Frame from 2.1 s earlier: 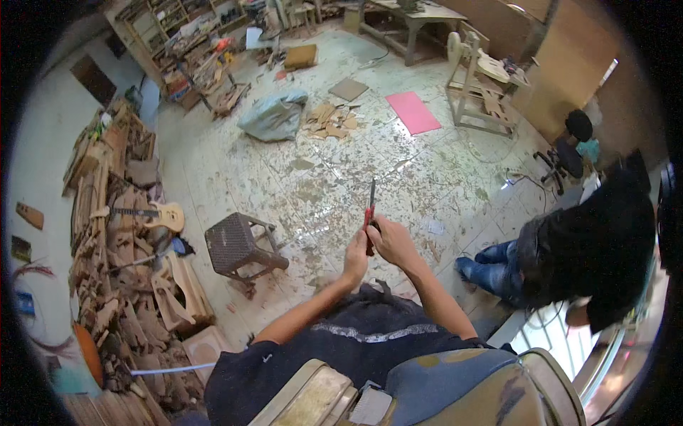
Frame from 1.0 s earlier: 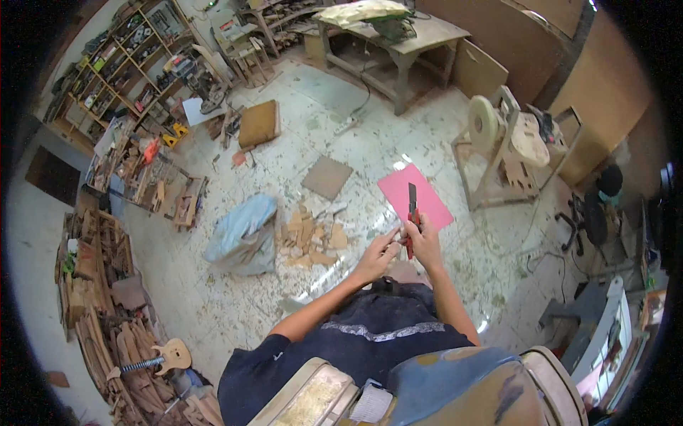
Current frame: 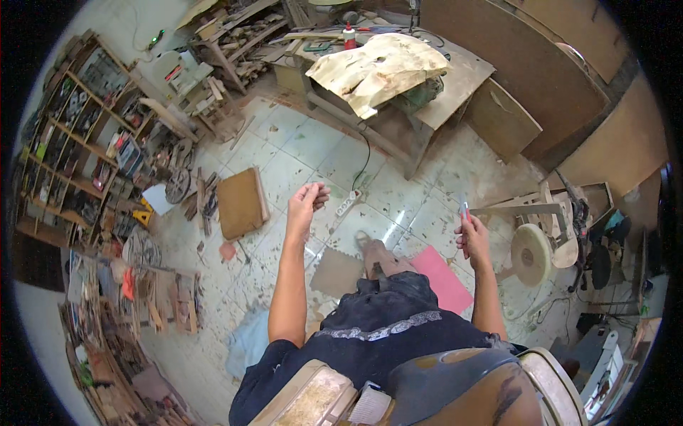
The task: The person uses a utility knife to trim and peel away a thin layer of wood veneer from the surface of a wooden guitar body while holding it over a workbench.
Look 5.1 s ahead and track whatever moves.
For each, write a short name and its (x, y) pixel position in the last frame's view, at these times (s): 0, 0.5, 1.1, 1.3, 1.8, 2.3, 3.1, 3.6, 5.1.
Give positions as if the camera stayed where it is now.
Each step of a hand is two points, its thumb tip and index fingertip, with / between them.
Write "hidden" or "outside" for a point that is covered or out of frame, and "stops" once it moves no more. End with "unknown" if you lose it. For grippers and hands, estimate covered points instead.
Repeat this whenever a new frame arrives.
red utility knife: (465, 224) (456, 121) (414, 140) (385, 119) (369, 47) (381, 39) (381, 37) (383, 41) (369, 52)
left hand: (315, 184)/(324, 185) (261, 107)/(268, 112) (332, 55)/(338, 64) (356, 53)/(363, 65) (383, 53)/(387, 61) (386, 57)/(387, 61) (397, 54)/(397, 65) (404, 48)/(402, 56) (398, 59)/(403, 69)
right hand: (464, 219)/(461, 215) (457, 118)/(454, 121) (401, 139)/(419, 144) (368, 121)/(392, 123) (365, 51)/(377, 43) (377, 40)/(384, 40) (378, 36)/(383, 40) (381, 41)/(385, 43) (369, 49)/(372, 54)

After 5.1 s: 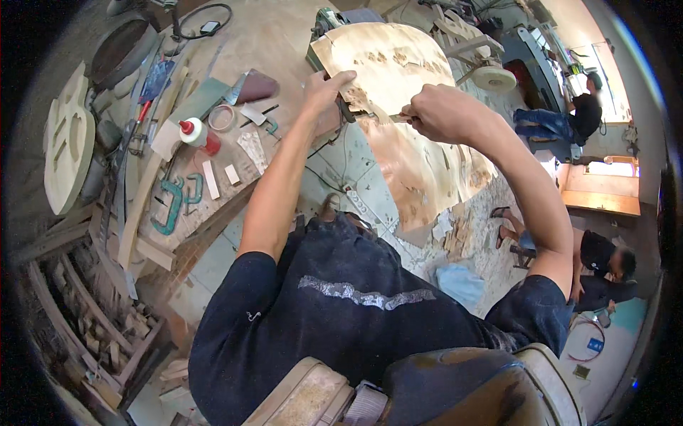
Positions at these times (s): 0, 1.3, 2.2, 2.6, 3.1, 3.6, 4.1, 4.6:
red utility knife: (409, 118) (413, 167) (437, 188) (435, 139) (396, 90) (371, 65) (364, 59) (363, 55)
left hand: (351, 73)/(346, 76) (353, 72)/(346, 72) (380, 146)/(377, 136) (347, 134)/(323, 126) (347, 87)/(346, 94) (353, 92)/(353, 99) stops
right hand: (421, 118)/(422, 119) (416, 169)/(424, 165) (453, 194)/(441, 184) (453, 151)/(449, 134) (419, 92)/(402, 78) (393, 65)/(372, 55) (385, 50)/(368, 46) (379, 49)/(367, 48)

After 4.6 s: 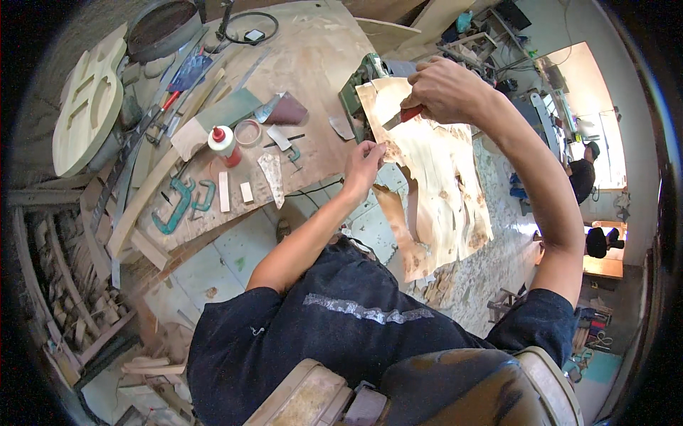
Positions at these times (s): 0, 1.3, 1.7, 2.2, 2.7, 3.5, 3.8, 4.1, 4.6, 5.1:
red utility knife: (407, 114) (389, 109) (384, 100) (388, 88) (391, 98) (388, 102) (385, 98) (386, 95) (387, 87) (390, 84)
long narrow veneer strip: hidden hidden hidden hidden hidden (372, 128) (371, 128) (371, 122) (359, 116) (354, 116)
left hand: (382, 147)/(381, 154) (383, 147)/(383, 154) (383, 145)/(383, 154) (379, 146)/(382, 152) (356, 86)/(365, 98) (373, 93)/(370, 94) (369, 93)/(365, 96) (371, 90)/(366, 94) (359, 81)/(351, 86) (385, 118)/(376, 133)
right hand: (422, 113)/(411, 109) (399, 106)/(399, 106) (388, 106)/(403, 95) (397, 85)/(402, 82) (400, 100)/(410, 91) (396, 104)/(407, 92) (396, 99)/(408, 91) (396, 96)/(406, 88) (396, 90)/(406, 78) (393, 84)/(405, 78)

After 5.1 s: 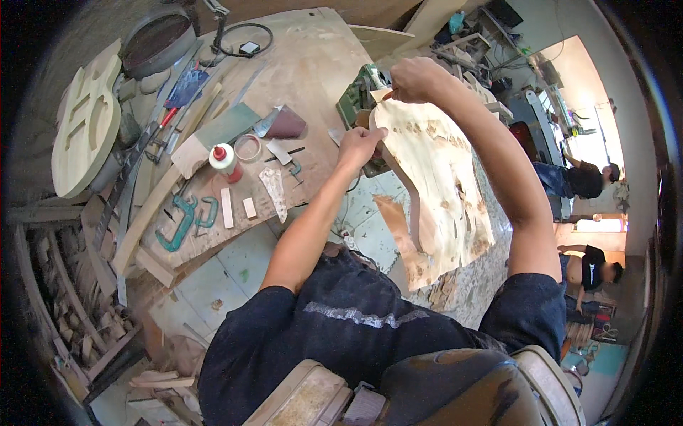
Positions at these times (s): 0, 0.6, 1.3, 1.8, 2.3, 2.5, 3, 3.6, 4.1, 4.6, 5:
red utility knife: (388, 95) (399, 90) (412, 86) (420, 89) (459, 124) (458, 130) (425, 148) (400, 140) (396, 146) (389, 140) (393, 125)
left hand: (384, 129)/(376, 143) (384, 129)/(377, 141) (382, 130)/(374, 141) (379, 141)/(372, 152) (381, 133)/(381, 135) (375, 151)/(371, 144) (391, 169)/(380, 158) (360, 138)/(355, 139) (390, 175)/(382, 176) stops
right hand: (391, 95)/(403, 87) (402, 96)/(417, 83) (414, 87)/(425, 86) (431, 96)/(435, 88) (470, 131)/(465, 118) (471, 139)/(465, 125) (442, 155)/(436, 140) (419, 145)/(410, 132) (412, 145)/(414, 140) (402, 141)/(409, 136) (400, 125)/(417, 121)

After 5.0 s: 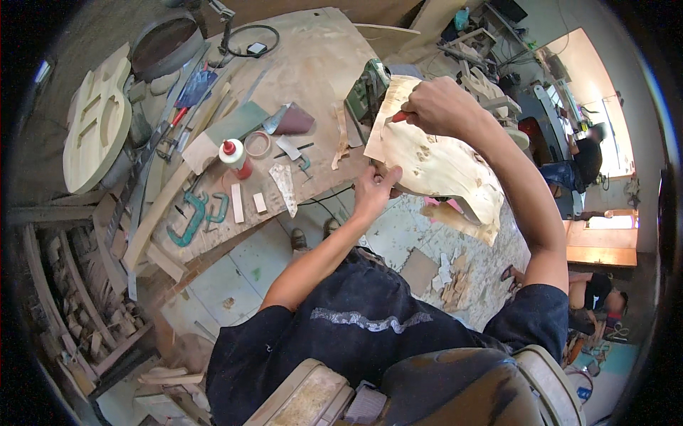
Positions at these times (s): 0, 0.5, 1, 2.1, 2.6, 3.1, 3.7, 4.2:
red utility knife: (399, 117) (403, 99) (403, 86) (526, 219) (472, 222) (457, 178) (392, 141) (386, 136)
left hand: (398, 166)/(392, 172) (396, 169)/(391, 177) (397, 168)/(390, 180) (371, 118)/(377, 126) (385, 147)/(380, 142) (353, 116)/(364, 124) (350, 144)/(362, 148) (390, 174)/(386, 172)
right hand: (406, 116)/(422, 112) (411, 101)/(425, 96) (410, 90)/(420, 80) (507, 212)/(498, 205) (467, 210)/(456, 208) (463, 188)/(469, 171) (405, 148)/(419, 138) (399, 133)/(412, 131)

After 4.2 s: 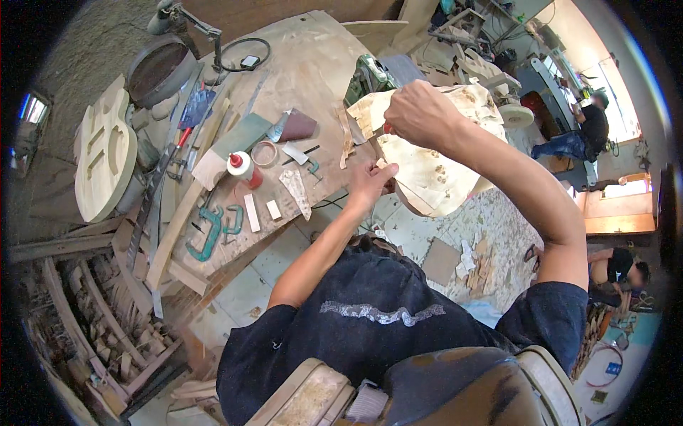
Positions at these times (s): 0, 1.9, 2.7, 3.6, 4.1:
red utility knife: (384, 129) (379, 110) (381, 94) (405, 82) (421, 75)
left hand: (395, 165)/(391, 164) (401, 163)/(398, 165) (400, 164)/(395, 166) (398, 164)/(392, 167) (388, 117)/(392, 124)
right hand: (396, 124)/(409, 119) (384, 117)/(399, 101) (388, 93)/(395, 81) (390, 90)/(396, 74) (437, 82)/(455, 77)

